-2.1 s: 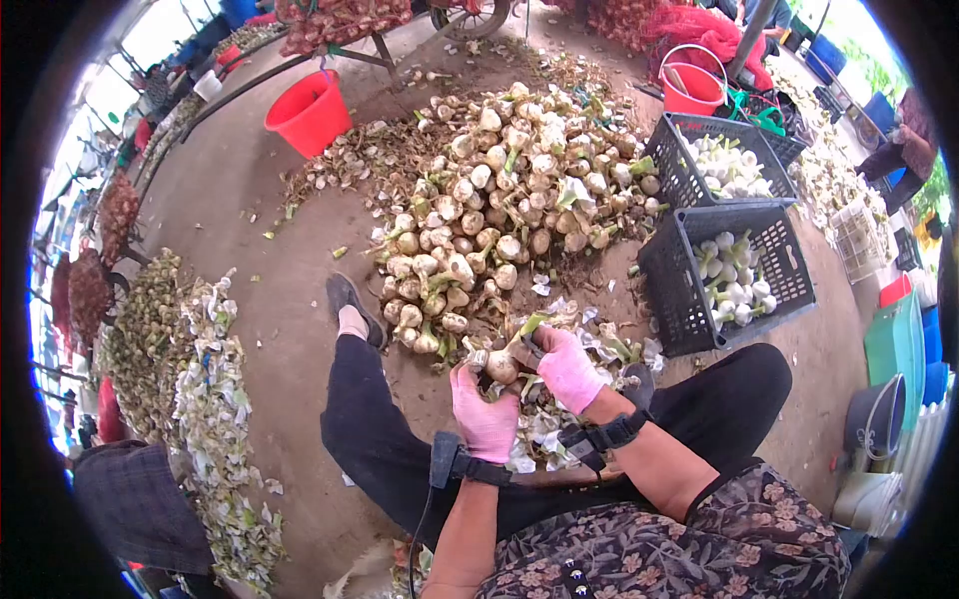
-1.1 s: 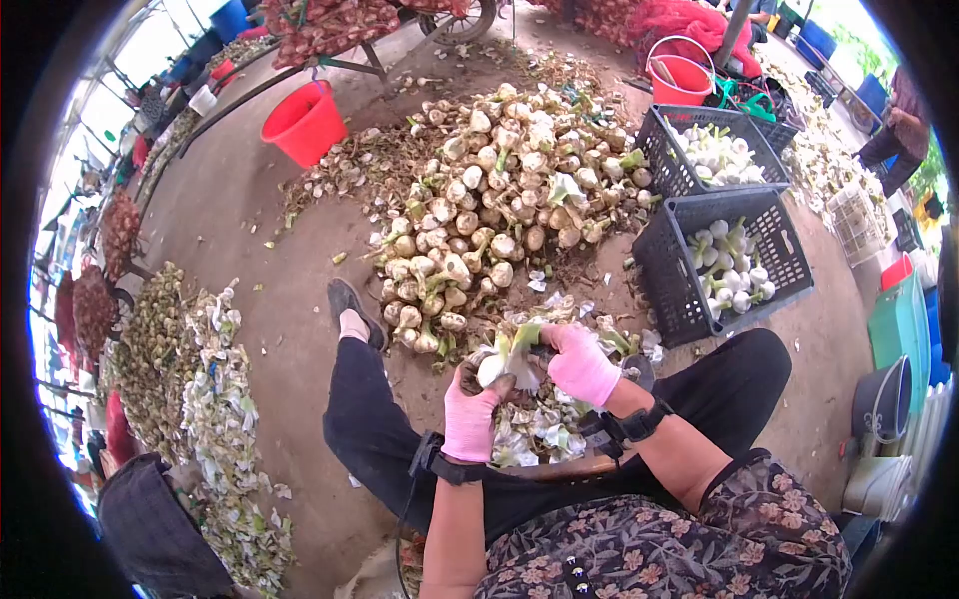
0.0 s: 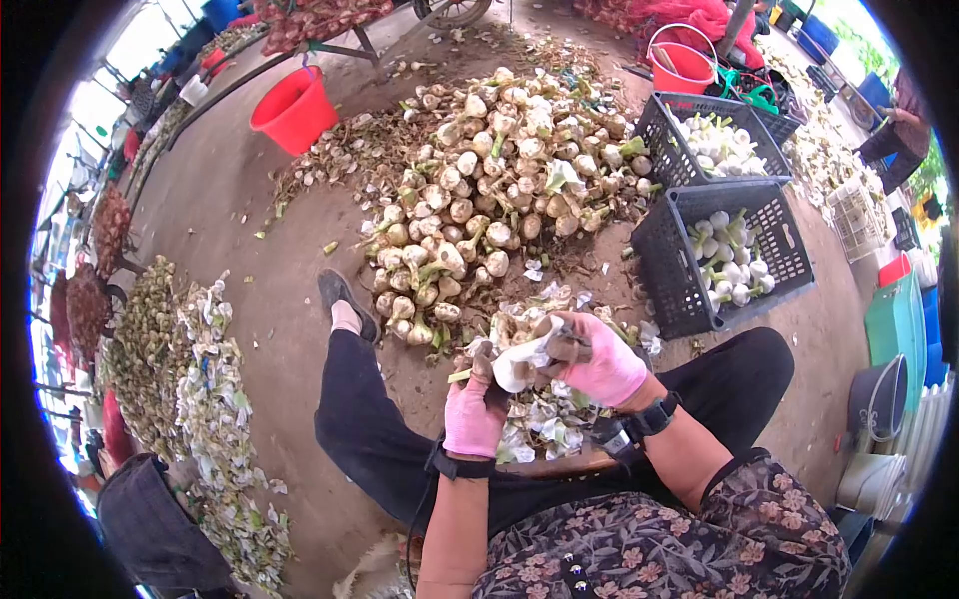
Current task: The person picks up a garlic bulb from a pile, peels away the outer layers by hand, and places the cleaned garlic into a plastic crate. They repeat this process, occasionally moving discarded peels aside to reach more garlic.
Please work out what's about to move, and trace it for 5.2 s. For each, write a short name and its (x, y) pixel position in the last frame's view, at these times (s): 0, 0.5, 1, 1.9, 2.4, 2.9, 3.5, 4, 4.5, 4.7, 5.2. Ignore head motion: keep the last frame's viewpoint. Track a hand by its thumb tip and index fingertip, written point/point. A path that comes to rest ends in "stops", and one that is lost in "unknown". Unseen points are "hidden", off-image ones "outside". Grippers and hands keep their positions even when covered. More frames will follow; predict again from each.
large garlic bulb with long green stem: hidden hidden hidden (471, 294) (449, 293) (458, 318) (489, 362) (468, 377) (480, 370) (486, 364) (515, 377)
left hand: (478, 360)/(484, 345) (475, 360)/(477, 348) (474, 358)/(467, 349) (500, 351)/(470, 336) (476, 354)/(463, 345) (469, 349)/(454, 348) (512, 369)/(472, 347) (494, 384)/(462, 365) (446, 363)/(470, 349) (496, 371)/(468, 352) (511, 405)/(498, 358)
right hand: (549, 349)/(534, 340) (527, 360)/(523, 309) (678, 154)/(661, 145) (511, 317)/(505, 310) (478, 315)/(480, 303) (460, 319)/(463, 309) (496, 328)/(488, 313) (500, 355)/(480, 330) (525, 353)/(512, 329) (534, 352)/(518, 324) (569, 334)/(552, 307)

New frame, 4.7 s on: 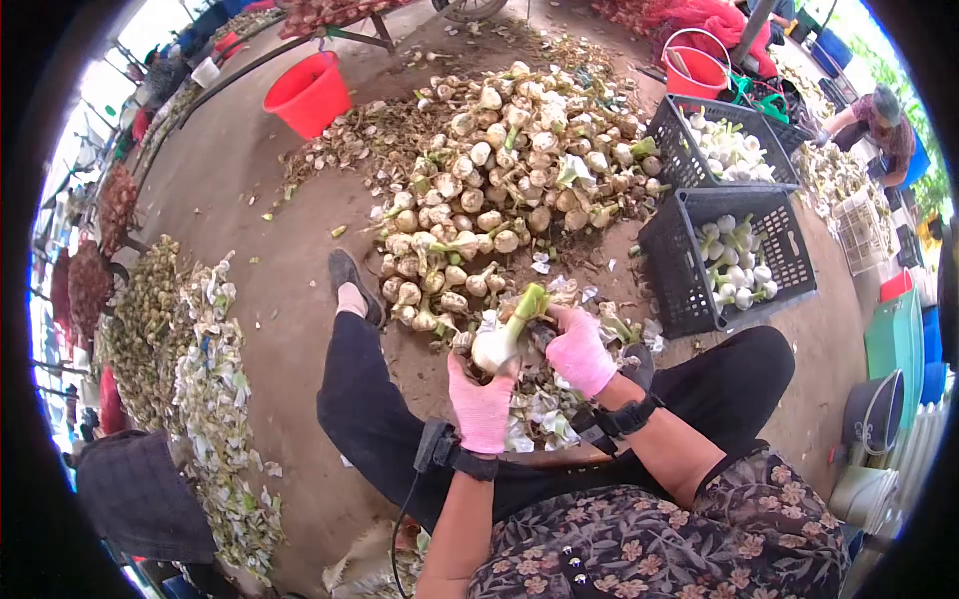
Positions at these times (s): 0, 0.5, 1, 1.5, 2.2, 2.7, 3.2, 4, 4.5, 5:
large garlic bulb with long green stem: (494, 349) (524, 362) (516, 358) (525, 382) (711, 238) hidden hidden hidden hidden hidden
small garlic bulb: (496, 282) (496, 282) (496, 282) (496, 282) (496, 282) (490, 271) (497, 310) (505, 354) (509, 358) (515, 345)
left hand: (504, 357)/(476, 337) (519, 389)/(506, 343) (508, 373)/(509, 339) (479, 364)/(527, 356) (506, 346)/(507, 343) (493, 349)/(487, 342) (500, 334)/(475, 318) (512, 372)/(494, 341) (485, 349)/(508, 340) (504, 360)/(505, 335)
right hand: (542, 340)/(527, 311) (575, 325)/(560, 297) (555, 348)/(537, 335) (570, 336)/(565, 328) (715, 249)/(699, 234) (504, 285)/(494, 272) (510, 324)/(504, 307) (519, 345)/(512, 332) (541, 354)/(530, 334) (528, 348)/(529, 329)

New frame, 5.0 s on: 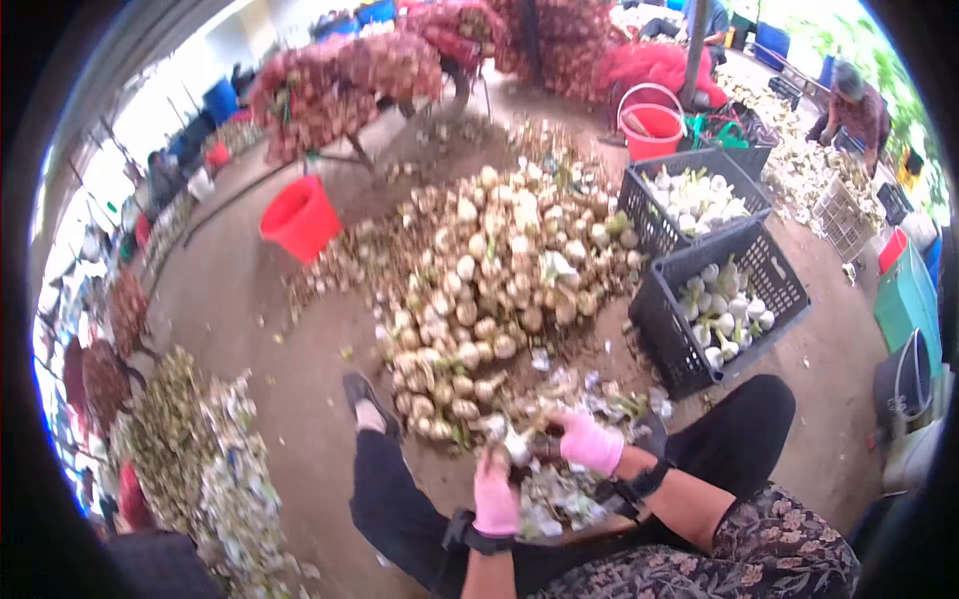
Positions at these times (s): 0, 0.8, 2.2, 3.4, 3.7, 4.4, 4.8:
small garlic bulb: (517, 448) (522, 441) (576, 486) (531, 469) (525, 469) (530, 458) (670, 250)
left hand: (510, 461)/(508, 439) (526, 445)/(504, 428) (565, 495)/(552, 462) (511, 470)/(521, 451) (518, 475)/(516, 450) (529, 462)/(513, 441) (504, 454)/(496, 444)
right hand: (530, 448)/(529, 430) (535, 444)/(530, 426) (569, 424)/(555, 409) (556, 445)/(545, 430) (576, 428)/(556, 409) (560, 459)/(524, 432) (660, 274)/(654, 273)

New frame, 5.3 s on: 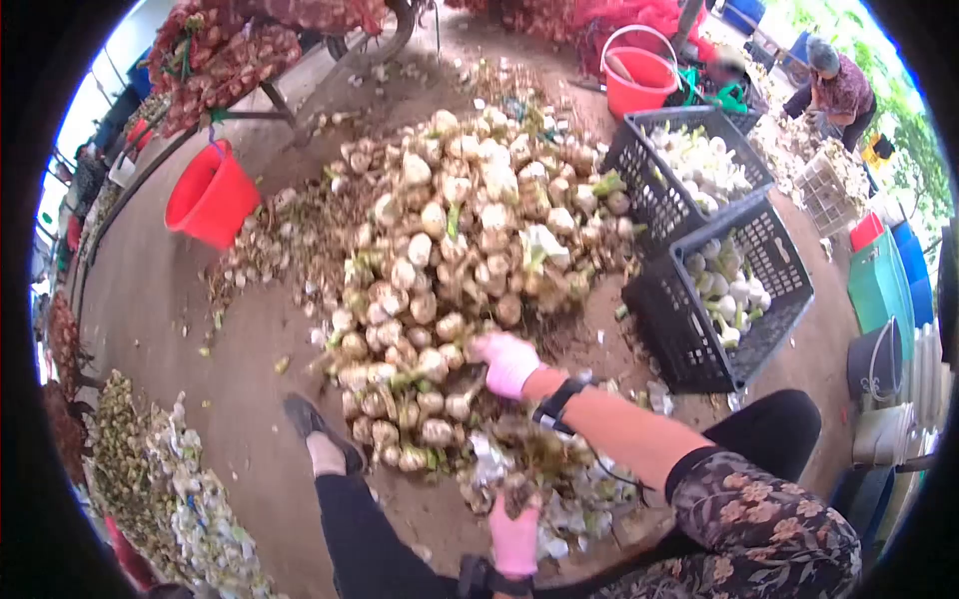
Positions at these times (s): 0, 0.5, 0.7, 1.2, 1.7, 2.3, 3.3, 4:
garlic bulb with pale green stem: (477, 349) (516, 436) (509, 491) (526, 525) (534, 527) (538, 523) (553, 544) (574, 552)
left hand: (537, 500)/(507, 484) (516, 489)/(497, 475) (527, 500)/(513, 483) (541, 539)/(526, 531) (560, 541)/(526, 522) (536, 552)/(543, 526) (564, 574)/(546, 528) (573, 579)/(566, 536)
right hand: (488, 368)/(477, 349) (515, 444)/(505, 427) (524, 497)/(508, 473) (539, 524)/(523, 500) (570, 513)/(545, 491) (579, 509)/(558, 492) (599, 528)/(575, 524) (599, 479)/(581, 469)

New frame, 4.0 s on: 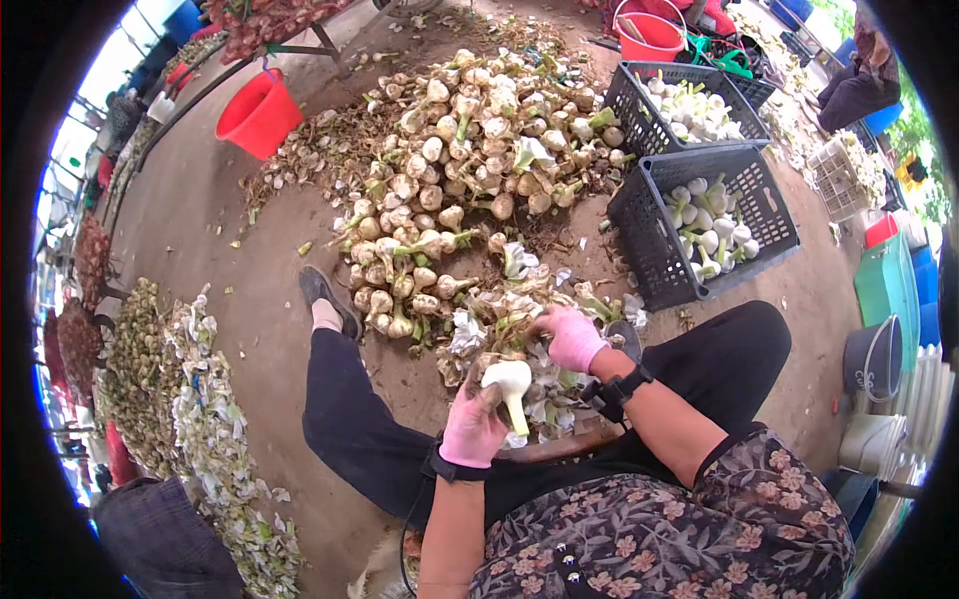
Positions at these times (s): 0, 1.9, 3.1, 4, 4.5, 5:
garlic bulb with pale green stem: (506, 379) (701, 111) hidden hidden hidden hidden
garlic bulb with short stem: hidden hidden (466, 340) (485, 357) (480, 347) (470, 348)
left hand: (494, 390)/(501, 357) (493, 364)/(481, 348) (481, 348)/(464, 326) (501, 369)/(473, 343) (450, 344)/(472, 330) (478, 355)/(467, 337)
right hand: (552, 344)/(538, 332) (686, 145)/(673, 129) (508, 339)/(469, 296) (498, 343)/(501, 335) (525, 336)/(503, 323) (529, 344)/(503, 331)

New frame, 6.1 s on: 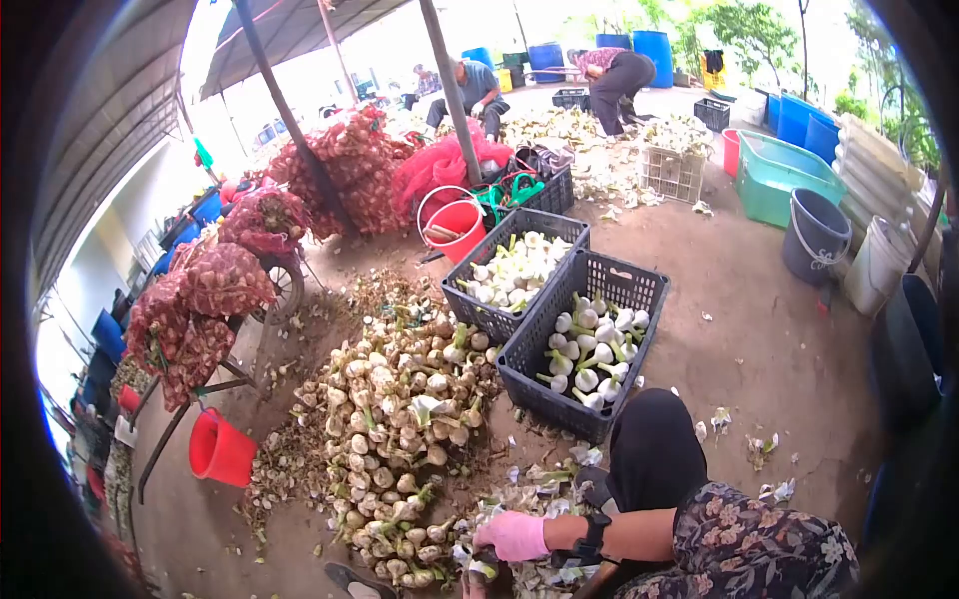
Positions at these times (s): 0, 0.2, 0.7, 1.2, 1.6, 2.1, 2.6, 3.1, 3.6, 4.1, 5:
garlic bulb with short stem: (482, 563) (482, 562) (487, 573) (482, 555) (538, 397) hidden hidden hidden hidden hidden hidden
large garlic bulb with loose leaf: (427, 410) (427, 410) (427, 410) (427, 410) (427, 410) (427, 410) (457, 481) (447, 558) (448, 578) (447, 568) (465, 571)
left hand: (471, 578)/(477, 567) (475, 574)/(483, 566) (467, 571)/(475, 558) (492, 566)/(461, 554) (474, 576)/(456, 576) (481, 556)/(467, 558) (474, 553)/(466, 548) (467, 568)/(439, 554) (479, 575)/(430, 574) (463, 573)/(441, 566) (476, 579)/(452, 564)
right hand: (498, 552)/(483, 550) (498, 554)/(484, 546) (532, 546)/(525, 543) (478, 566)/(463, 550) (541, 390)/(530, 390) (445, 391)/(442, 389) (473, 480)/(475, 474) (469, 540)/(452, 533) (439, 561)/(433, 548) (471, 549)/(450, 542) (481, 544)/(465, 535)

